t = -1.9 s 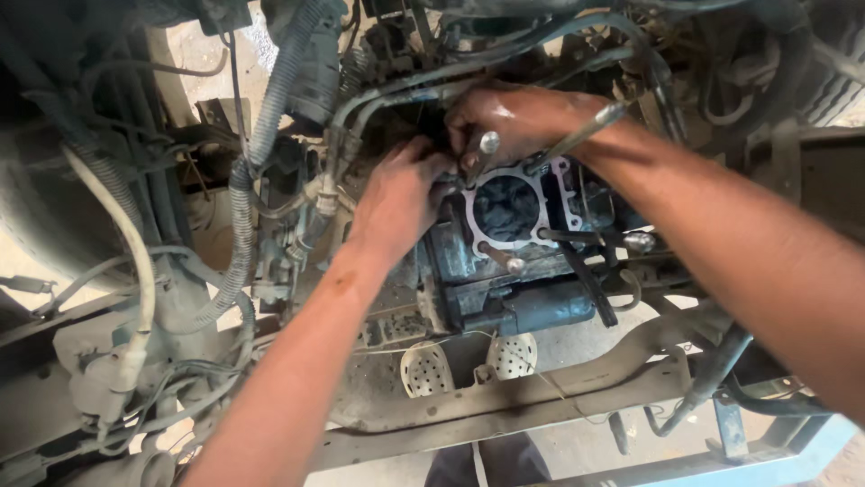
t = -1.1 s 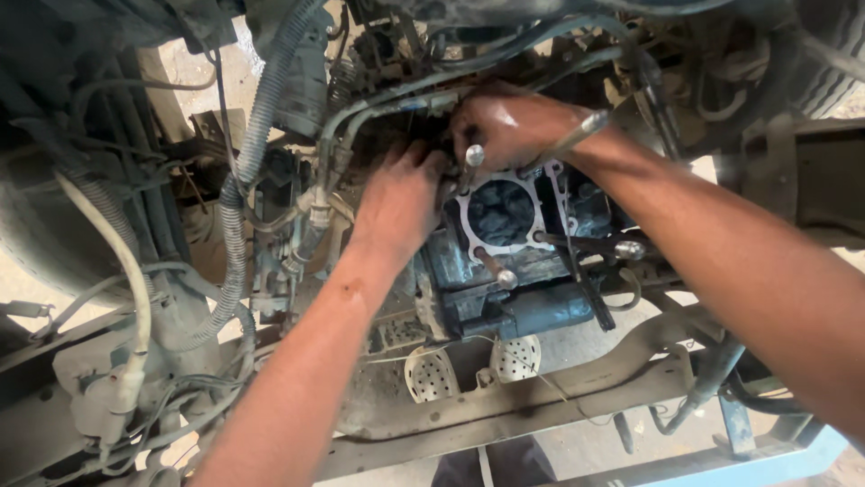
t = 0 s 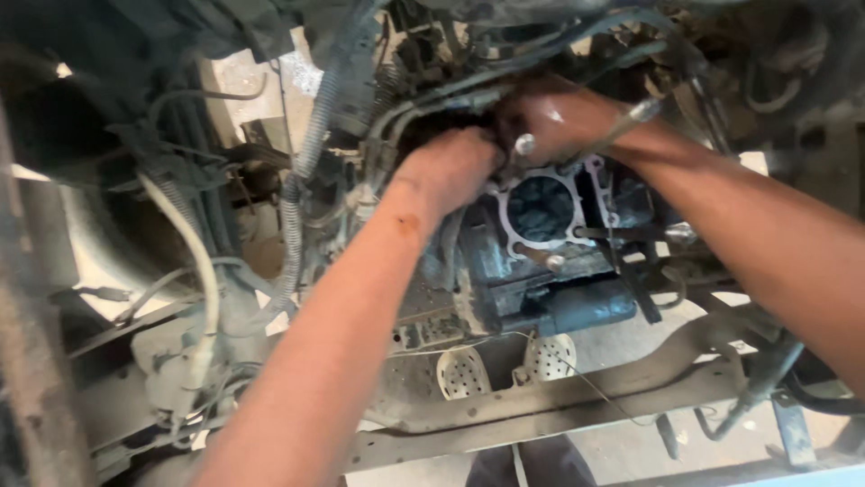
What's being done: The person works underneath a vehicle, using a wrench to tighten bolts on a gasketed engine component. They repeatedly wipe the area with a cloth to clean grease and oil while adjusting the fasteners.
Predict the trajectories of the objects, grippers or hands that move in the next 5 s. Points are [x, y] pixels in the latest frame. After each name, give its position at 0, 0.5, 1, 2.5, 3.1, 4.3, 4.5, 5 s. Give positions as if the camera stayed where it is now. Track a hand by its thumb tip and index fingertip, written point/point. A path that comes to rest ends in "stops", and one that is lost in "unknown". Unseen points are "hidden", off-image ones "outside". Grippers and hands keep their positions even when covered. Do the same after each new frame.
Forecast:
grey cloth rag: [443, 246] [441, 247] [444, 250] [443, 179] [475, 252] [490, 259] [390, 287] [395, 288]
left hand: [478, 167]/[487, 167] [486, 174]/[481, 169] [481, 177]/[484, 167] [444, 175]/[424, 155] [468, 273]/[471, 263] [460, 269]/[451, 257] [479, 260]/[474, 257] [488, 265]/[483, 260]
right hand: [513, 175]/[513, 142] [506, 171]/[510, 135] [501, 163]/[503, 141] [657, 148]/[674, 132] [656, 142]/[669, 138] [596, 197]/[603, 219] [585, 196]/[587, 223] [581, 193]/[585, 220]

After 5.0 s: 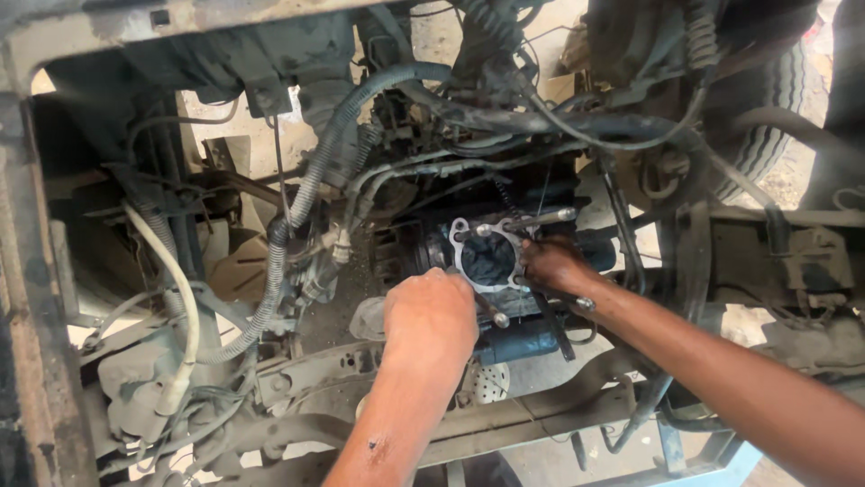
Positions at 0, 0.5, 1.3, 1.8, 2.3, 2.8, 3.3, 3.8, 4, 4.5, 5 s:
grey cloth rag: [369, 319] [378, 320] [377, 321] [381, 314] [384, 313] [389, 315] [387, 314] [388, 312] [388, 312] [384, 311] [497, 165]
small metal scraper blade: [519, 241] [519, 242] [510, 241] [508, 237] [510, 241] [511, 242] [510, 242] [509, 235] [510, 237] [550, 220] [629, 186]
left hand: [451, 305]/[446, 299] [464, 310]/[458, 303] [460, 312]/[458, 305] [465, 312]/[463, 300] [461, 319]/[463, 309] [466, 318]/[469, 313] [467, 318]/[470, 312] [466, 315]/[471, 310] [466, 318]/[471, 310] [464, 310]/[469, 307] [545, 241]/[532, 234]
right hand: [524, 245]/[526, 267] [524, 243]/[524, 262] [512, 239]/[513, 260] [514, 239]/[516, 255] [515, 241]/[518, 261] [515, 241]/[517, 259] [513, 240]/[514, 256] [514, 235]/[515, 249] [514, 235]/[516, 249] [515, 232]/[515, 249] [635, 192]/[618, 194]

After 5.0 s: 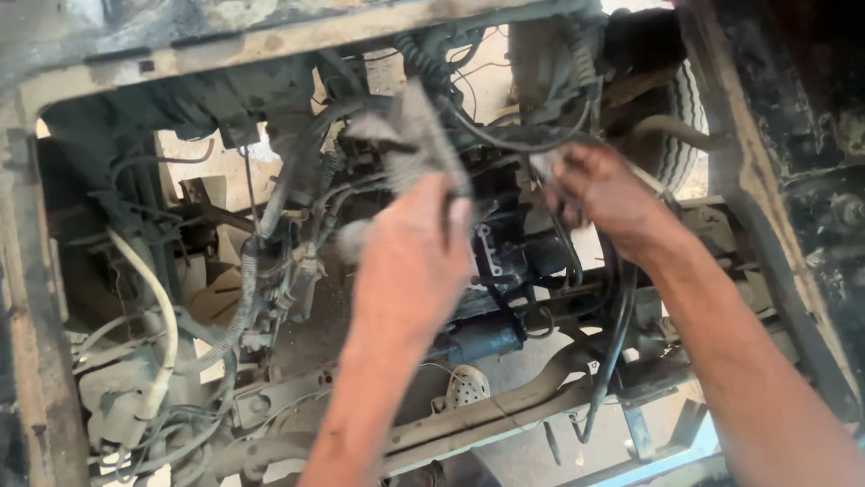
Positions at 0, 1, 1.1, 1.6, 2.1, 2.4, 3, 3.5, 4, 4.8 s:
grey cloth rag: [412, 142] [482, 222] [481, 226] [467, 225] [478, 227] [484, 228] [496, 232] [504, 215] [363, 104] [392, 119]
left hand: [460, 202]/[451, 199] [453, 218]/[441, 192] [448, 213]/[442, 190] [446, 220]/[441, 196] [446, 219]/[442, 193] [450, 215]/[446, 193] [458, 216]/[457, 205] [457, 201]/[444, 199] [365, 118]/[331, 99] [397, 124]/[361, 104]
right hand: [547, 167]/[537, 173] [515, 231]/[506, 215] [515, 226]/[503, 204] [503, 245]/[497, 232] [485, 237]/[484, 232] [523, 236]/[525, 231] [499, 216]/[495, 210] [523, 188]/[524, 214] [507, 232]/[500, 218] [493, 246]/[500, 236]

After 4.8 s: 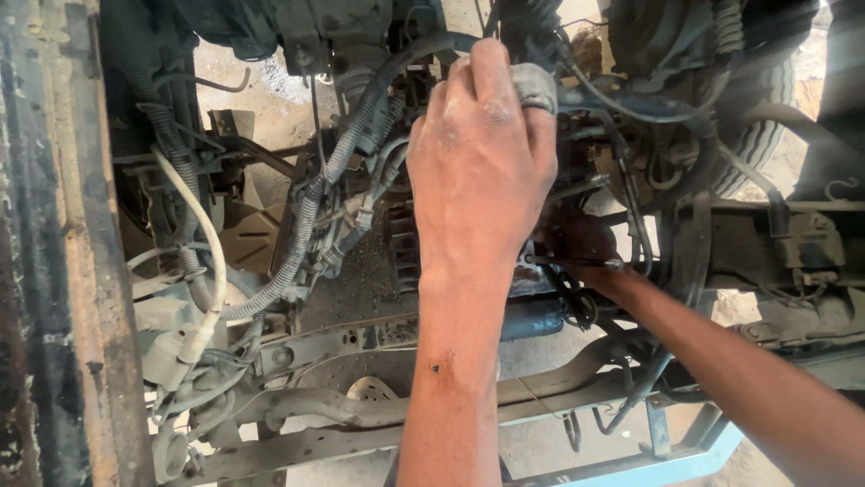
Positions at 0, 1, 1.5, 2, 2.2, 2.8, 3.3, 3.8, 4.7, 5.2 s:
grey cloth rag: [530, 88] [556, 176] [560, 179] stops
left hand: [532, 95]/[498, 64] [531, 184]/[523, 148] [537, 191]/[527, 151] [537, 186]/[525, 148] [533, 181]/[526, 152] [535, 189]/[527, 153] [533, 185]/[526, 153] [541, 193]/[529, 153] [539, 188]/[529, 150] [537, 184]/[526, 150]
right hand: [542, 238]/[548, 229] [547, 255]/[534, 225] [548, 252]/[532, 225] [555, 250]/[533, 219] [551, 252]/[536, 236] [557, 258]/[546, 219] [560, 264]/[543, 224] [556, 258]/[538, 223] [557, 255]/[542, 232] [553, 260]/[538, 233]

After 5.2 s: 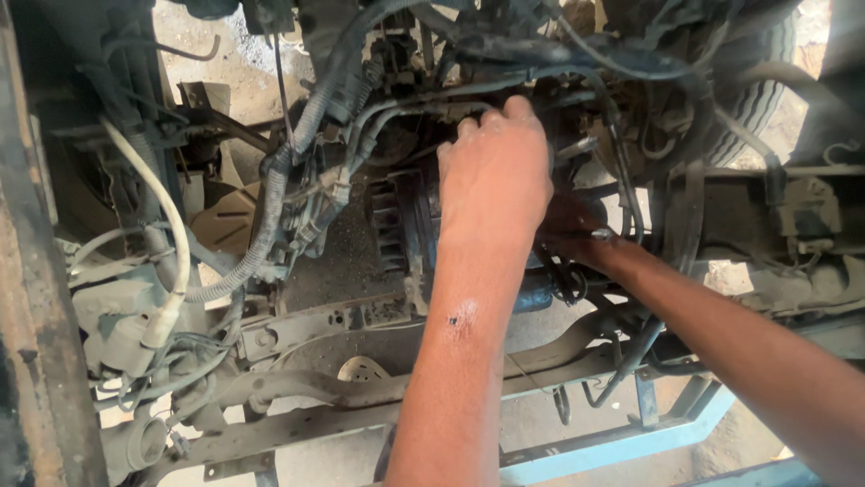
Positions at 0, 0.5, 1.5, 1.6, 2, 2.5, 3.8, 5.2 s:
right hand: [541, 243]/[525, 217] [553, 244]/[538, 206] [548, 239]/[531, 205] [547, 236]/[534, 198] [542, 240]/[530, 205] [548, 242]/[535, 202] [549, 239]/[533, 209] [547, 218]/[534, 198]

